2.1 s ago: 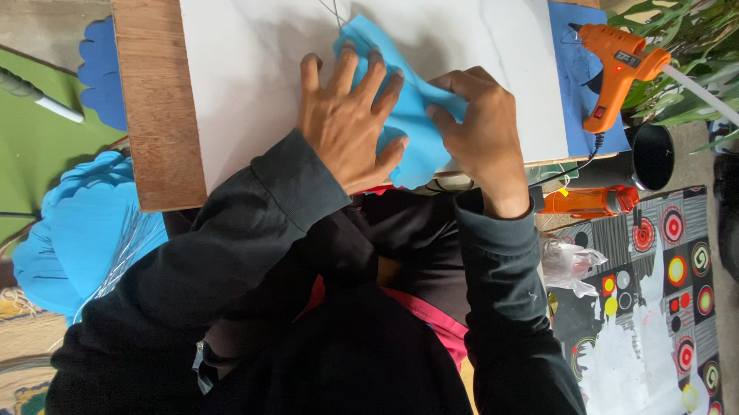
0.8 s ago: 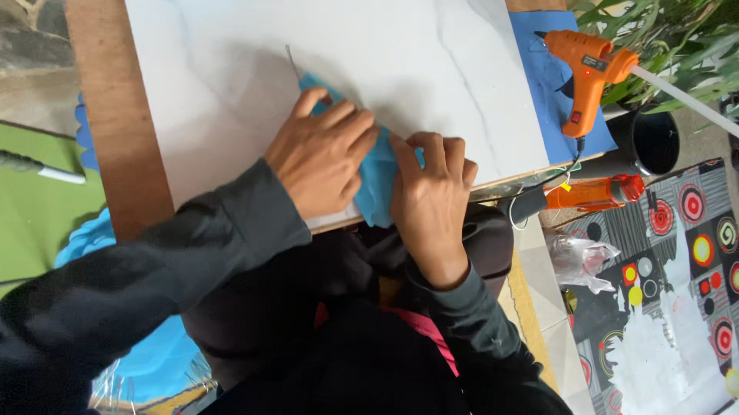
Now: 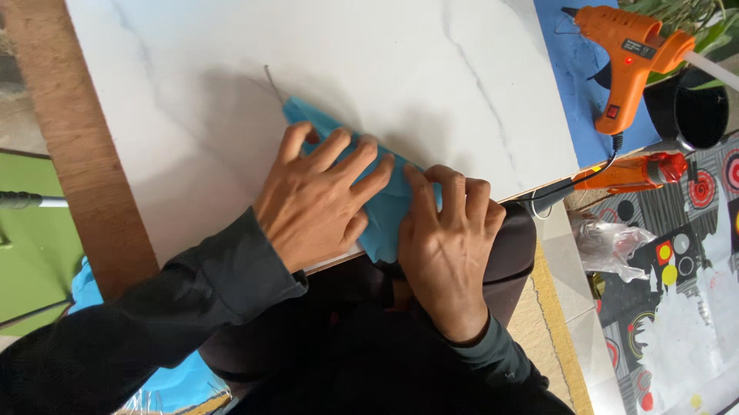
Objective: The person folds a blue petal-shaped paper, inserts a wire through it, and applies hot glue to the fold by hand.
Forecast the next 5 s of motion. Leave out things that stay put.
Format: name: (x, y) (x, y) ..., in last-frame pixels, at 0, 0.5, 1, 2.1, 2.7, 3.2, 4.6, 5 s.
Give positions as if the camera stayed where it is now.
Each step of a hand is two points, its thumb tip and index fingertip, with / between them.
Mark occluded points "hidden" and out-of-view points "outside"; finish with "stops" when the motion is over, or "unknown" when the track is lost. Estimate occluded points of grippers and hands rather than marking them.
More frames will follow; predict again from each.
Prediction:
left hand: (377, 197)/(386, 156) (365, 199)/(397, 158) (376, 198)/(393, 156) (357, 199)/(373, 149) (353, 196)/(370, 151) (359, 199)/(371, 152) (369, 212)/(391, 160) (300, 156)/(322, 112)
right hand: (426, 211)/(410, 168) (428, 208)/(423, 170) (430, 214)/(431, 174) (401, 202)/(401, 160) (399, 205)/(399, 157) (404, 204)/(399, 153) (437, 211)/(427, 174) (373, 251)/(373, 224)

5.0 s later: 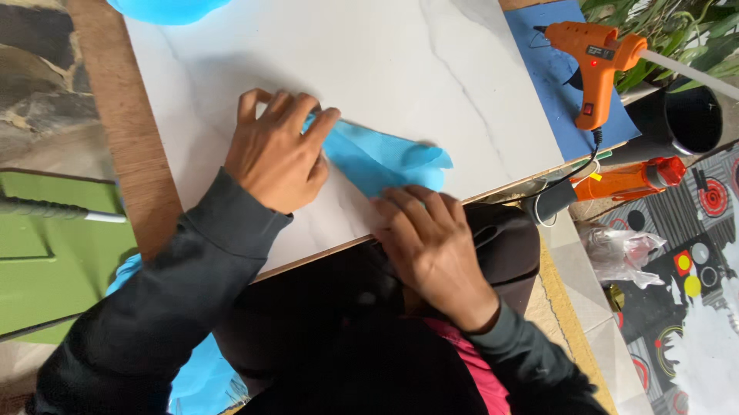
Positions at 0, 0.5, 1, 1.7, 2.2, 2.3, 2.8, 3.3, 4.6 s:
light blue paper petal with wire: (379, 159) (409, 165) (417, 167) (417, 174) (421, 178) (429, 185) (430, 190) (430, 190) (410, 169)
left hand: (312, 155)/(331, 115) (359, 177)/(364, 154) (342, 158)/(352, 145) (258, 171)/(251, 173) outside outside outside/(401, 292) (291, 228)/(297, 209) (345, 167)/(345, 167)
right hand: (376, 227)/(376, 204) (458, 197)/(458, 199) (406, 219)/(393, 208) (401, 223)/(394, 212) (414, 225)/(399, 216) (424, 231)/(403, 220) (511, 298)/(479, 237) (445, 259)/(435, 259) (380, 222)/(361, 199)

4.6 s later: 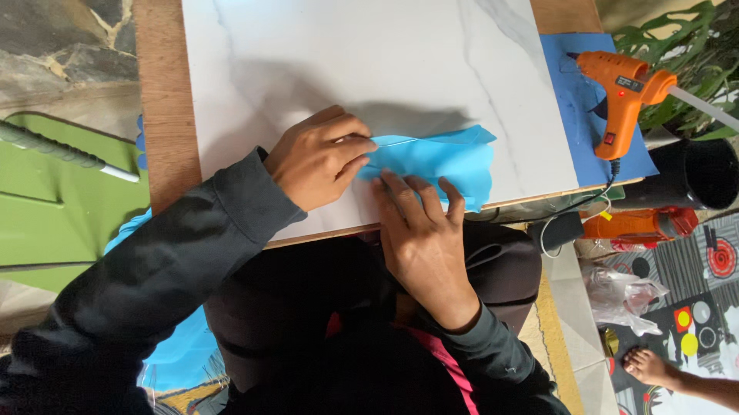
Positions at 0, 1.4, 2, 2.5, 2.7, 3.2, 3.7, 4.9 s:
light blue paper petal with wire: (430, 164) (429, 165) (412, 165) (407, 158) (404, 157) (407, 158) (408, 157) (414, 162)
orange hot glue gun: (624, 88) (683, 147) (507, 188) (443, 170) (439, 167) (434, 163) (433, 160) (447, 157)
left hand: (365, 154)/(365, 154) (363, 159)/(364, 138) (363, 165)/(362, 140) (362, 169)/(358, 140) (361, 168)/(357, 140) (364, 170)/(359, 139) (365, 168)/(360, 138) (368, 168)/(364, 137)
right hand: (392, 211)/(376, 185) (637, 157)/(635, 141) (486, 208)/(483, 193) (431, 195)/(441, 192) (427, 189)/(438, 184) (422, 183)/(429, 168) (419, 183)/(423, 162) (436, 180)/(458, 194)

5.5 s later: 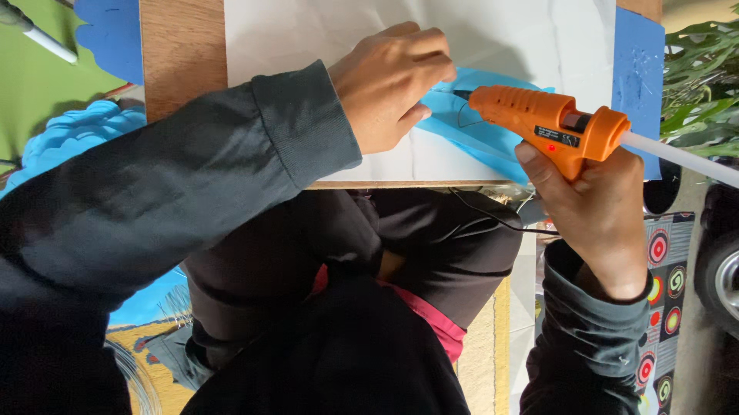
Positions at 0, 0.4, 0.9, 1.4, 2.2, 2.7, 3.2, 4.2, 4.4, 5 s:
orange hot glue gun: (551, 126) (558, 128) (568, 126) (578, 129) (586, 139) (536, 130) (526, 117) (512, 121) (505, 122) (513, 125)
left hand: (425, 111)/(445, 81) (426, 114)/(442, 83) (424, 109)/(434, 88) (425, 114)/(432, 84) (426, 112)/(430, 85) (423, 111)/(436, 69) (415, 112)/(433, 66) (417, 140)/(431, 68) stops
right hand: (528, 149)/(567, 186) (535, 150)/(567, 181) (543, 146)/(582, 185) (549, 145)/(587, 196) (556, 160)/(590, 186) (508, 152)/(534, 134) (505, 144)/(520, 107) (499, 149)/(513, 143) (494, 152)/(505, 128) (502, 155)/(523, 152)

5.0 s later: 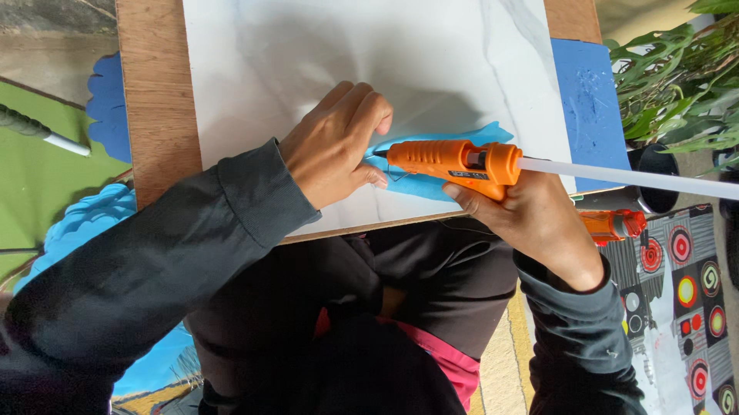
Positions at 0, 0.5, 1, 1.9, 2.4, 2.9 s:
light blue paper petal with wire: (436, 164) (435, 167) (433, 170) (443, 163) (446, 151) (445, 149)
orange hot glue gun: (460, 166) (473, 164) (482, 164) outside (638, 90) (635, 93)
left hand: (384, 190)/(375, 133) (384, 189)/(376, 133) (382, 187)/(376, 132) (386, 185)/(386, 128) (382, 172)/(384, 125) (384, 171)/(382, 131)
right hand: (455, 194)/(474, 188) (466, 190)/(477, 176) (471, 190)/(476, 164) (710, 151)/(684, 145) (625, 98)/(617, 107) (608, 124)/(620, 134)

